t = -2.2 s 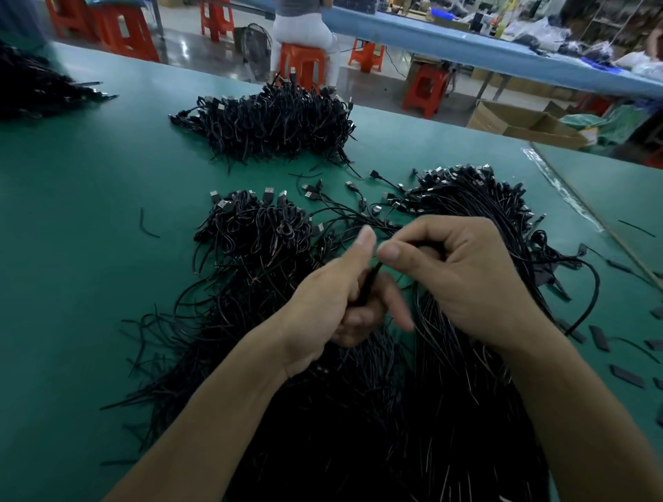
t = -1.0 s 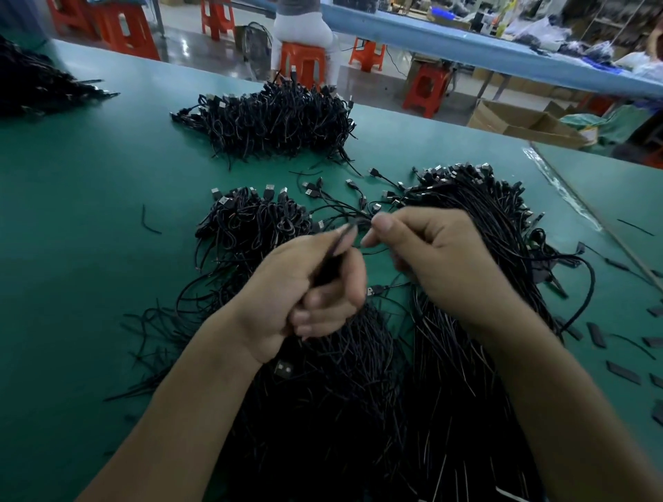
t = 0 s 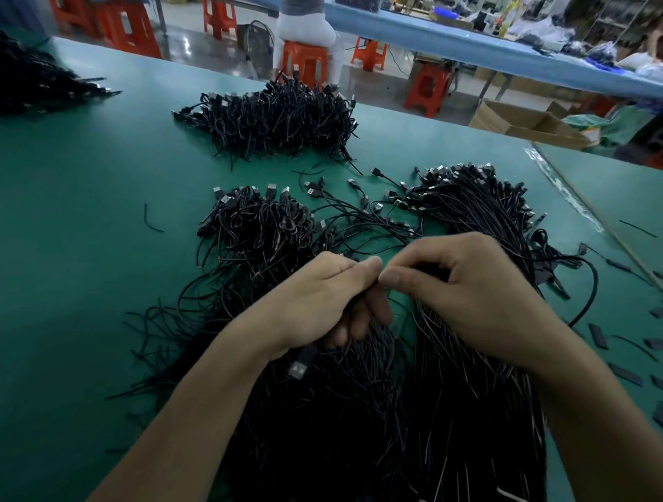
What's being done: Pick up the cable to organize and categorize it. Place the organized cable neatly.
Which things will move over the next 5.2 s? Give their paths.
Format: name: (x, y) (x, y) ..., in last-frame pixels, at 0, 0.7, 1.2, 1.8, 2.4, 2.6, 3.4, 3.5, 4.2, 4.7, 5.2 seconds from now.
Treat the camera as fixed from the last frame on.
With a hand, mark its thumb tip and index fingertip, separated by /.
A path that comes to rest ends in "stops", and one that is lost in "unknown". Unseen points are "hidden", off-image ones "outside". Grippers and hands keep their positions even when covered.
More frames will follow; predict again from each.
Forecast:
black USB cable: (352, 300) (377, 307) (363, 287) (316, 246) (328, 255) (328, 255) (344, 266) (342, 263) (346, 258) (343, 298) (375, 292)
black twist tie: hidden hidden hidden hidden hidden (410, 316) (346, 270) (343, 273) (333, 262) (359, 277) (355, 292)
left hand: (378, 255)/(384, 320) (378, 246)/(351, 309) (358, 229)/(387, 279) (303, 207)/(316, 277) (325, 220)/(324, 270) (323, 221)/(327, 277) (348, 225)/(386, 231) (345, 220)/(384, 240) (342, 219)/(341, 277) (377, 228)/(356, 301) (386, 362)/(376, 339)
right hand: (379, 276)/(381, 290) (373, 266)/(385, 265) (355, 255)/(371, 255) (365, 347)/(385, 361) (386, 335)/(391, 354) (414, 304)/(413, 320) (356, 275)/(354, 274) (358, 281)/(342, 280) (352, 283)/(351, 289) (359, 298)/(360, 307) (373, 321)/(369, 319)

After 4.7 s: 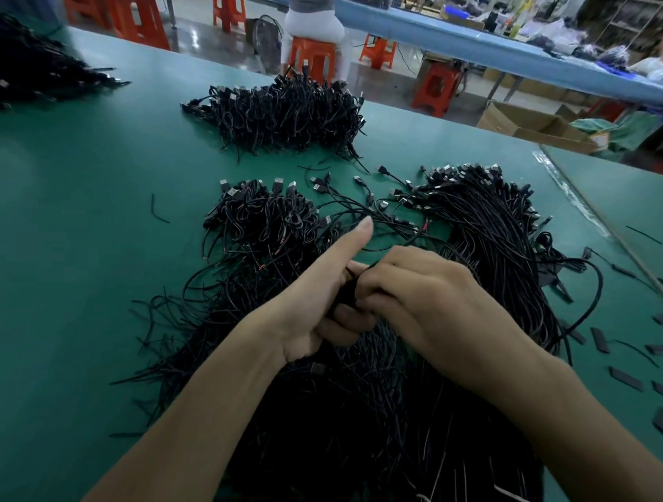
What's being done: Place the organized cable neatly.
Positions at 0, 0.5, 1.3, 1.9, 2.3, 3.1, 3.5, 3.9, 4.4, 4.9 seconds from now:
black USB cable: (348, 292) (379, 288) (376, 325) (357, 304) (382, 262) (373, 249) (392, 246) (387, 234) (378, 256) (413, 283)
black twist tie: (365, 271) (360, 287) (368, 285) (374, 284) (386, 271) (375, 259) (378, 261) (380, 263) (383, 265) (382, 270)
left hand: (383, 223)/(361, 295) (388, 357)/(379, 334) (399, 360)/(397, 346) (371, 298)/(394, 296) (394, 282)/(395, 262) (376, 236)/(366, 172) (401, 257)/(411, 246) (382, 252)/(386, 255) (387, 254)/(383, 234) (397, 273)/(410, 279)
right hand: (364, 293)/(364, 302) (377, 316)/(373, 314) (381, 324)/(372, 323) (387, 286)/(383, 283) (398, 267)/(399, 265) (383, 259)/(407, 262) (406, 237)/(432, 243) (390, 243)/(417, 257) (385, 265)/(411, 270) (414, 253)/(440, 266)

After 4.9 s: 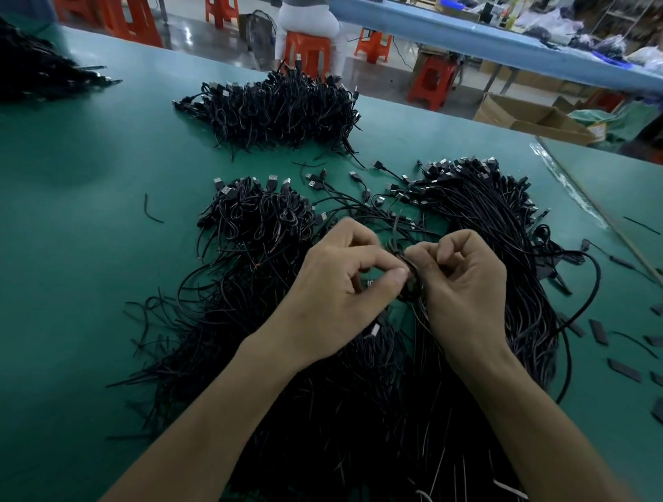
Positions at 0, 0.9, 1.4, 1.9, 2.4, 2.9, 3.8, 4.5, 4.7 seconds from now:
black USB cable: (409, 279) (373, 260) (302, 200) hidden hidden hidden hidden hidden hidden
black USB cable: hidden hidden hidden (398, 248) (365, 211) (370, 255) (394, 216) (339, 282) (356, 251)
left hand: (392, 270)/(406, 275) (375, 275)/(385, 246) (309, 210)/(298, 187) (325, 225)/(322, 191) (309, 175)/(323, 197) (375, 194)/(351, 234) (376, 223)/(381, 242) (329, 212)/(364, 215) (372, 243)/(390, 273)
right hand: (410, 248)/(436, 262) (375, 277)/(402, 283) (452, 281)/(459, 273) (393, 234)/(378, 253) (414, 206)/(446, 257) (376, 235)/(356, 254) (432, 210)/(417, 234) (349, 294)/(358, 322) (365, 270)/(367, 294)

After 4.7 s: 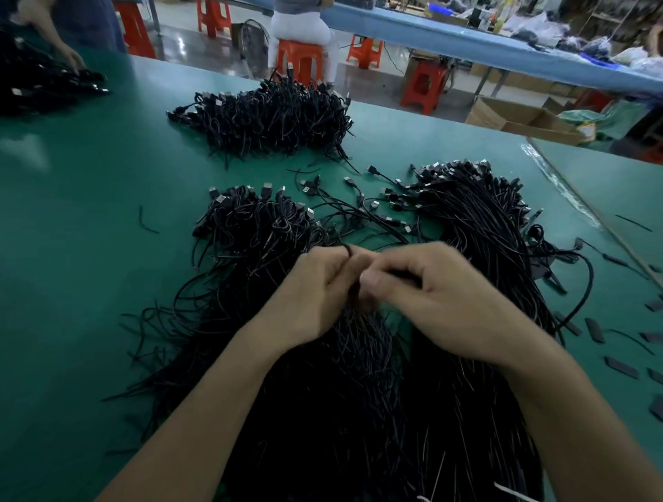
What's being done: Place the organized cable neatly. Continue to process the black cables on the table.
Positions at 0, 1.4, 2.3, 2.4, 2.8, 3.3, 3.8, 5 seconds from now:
black USB cable: (349, 259) (323, 254) (346, 282) (346, 281) (360, 294) (348, 287) (309, 249) (332, 273)
left hand: (365, 250)/(384, 280) (329, 212)/(329, 293) (369, 234)/(365, 309) (371, 229)/(347, 306) (366, 248)/(343, 311) (351, 224)/(369, 283) (304, 210)/(287, 276) (345, 224)/(381, 219)
right hand: (359, 277)/(362, 301) (378, 212)/(383, 234) (362, 275)/(378, 272) (361, 269)/(376, 266) (361, 280)/(373, 279) (346, 266)/(355, 266) (365, 355)/(381, 367) (344, 259)/(338, 259)

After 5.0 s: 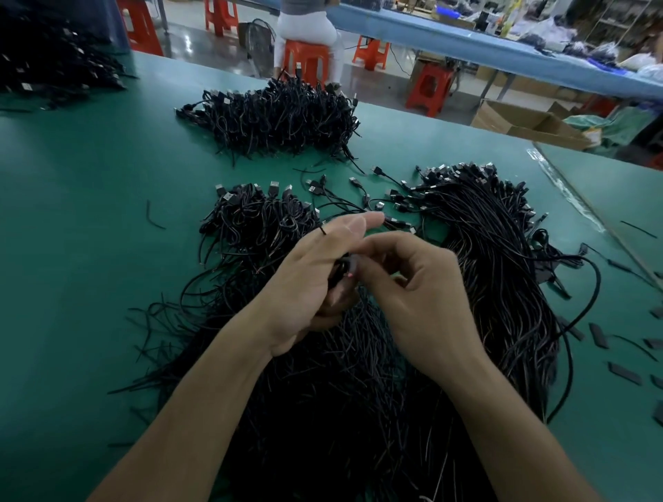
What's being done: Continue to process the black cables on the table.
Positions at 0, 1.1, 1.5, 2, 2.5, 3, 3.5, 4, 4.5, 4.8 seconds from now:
black USB cable: (341, 270) (333, 252) (330, 253) (370, 246) (382, 307) (363, 311) (350, 304) (373, 252) (375, 245) (378, 239)
black twist tie: (326, 234) (341, 271) (338, 271) (337, 262) hidden hidden hidden (365, 268) (371, 256) hidden
left hand: (356, 222)/(391, 218) (325, 200)/(378, 227) (322, 202)/(375, 233) (365, 271)/(362, 288) (400, 359)/(393, 325) (399, 356)/(401, 331) (379, 355)/(407, 311) (384, 286)/(386, 278) (365, 260)/(381, 228) (363, 233)/(361, 160)
right hand: (353, 257)/(348, 257) (353, 268)/(349, 263) (347, 264)/(343, 268) (360, 282)/(350, 290) (357, 305)/(352, 299) (362, 310)/(353, 296) (375, 299)/(354, 296) (387, 258)/(376, 261) (380, 252)/(395, 253) (375, 255)/(407, 263)

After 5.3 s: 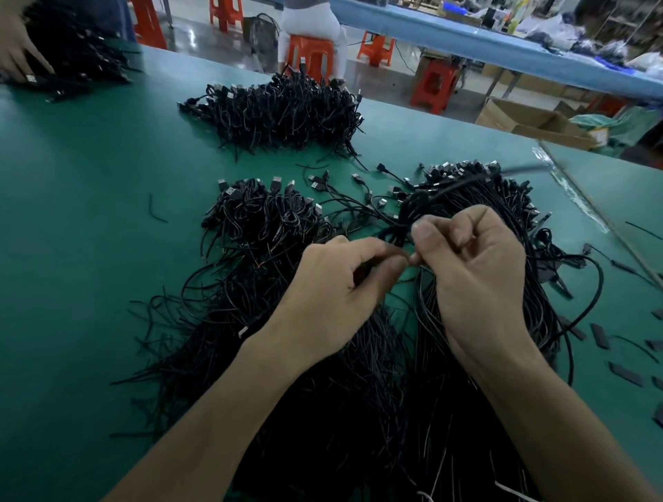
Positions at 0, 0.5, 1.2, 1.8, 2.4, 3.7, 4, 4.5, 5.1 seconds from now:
black USB cable: (399, 236) (378, 264) (372, 246) (383, 256) (301, 209) hidden hidden hidden hidden
black USB cable: hidden hidden hidden hidden (415, 266) (365, 246) (350, 254) (357, 251) (338, 258)
left hand: (401, 261)/(414, 257) (370, 208)/(418, 261) (390, 250)/(404, 223) (382, 278)/(391, 239) (315, 219)/(305, 201) (357, 236)/(342, 281) (365, 212)/(378, 277) (369, 239)/(377, 276) (358, 197)/(377, 250)
right hand: (414, 228)/(454, 243) (390, 254)/(428, 265) (372, 267)/(410, 286) (384, 284)/(407, 284) (417, 265)/(420, 263) (374, 245)/(371, 262) (368, 220)/(359, 249) (370, 263)/(372, 290) (387, 246)/(375, 285)

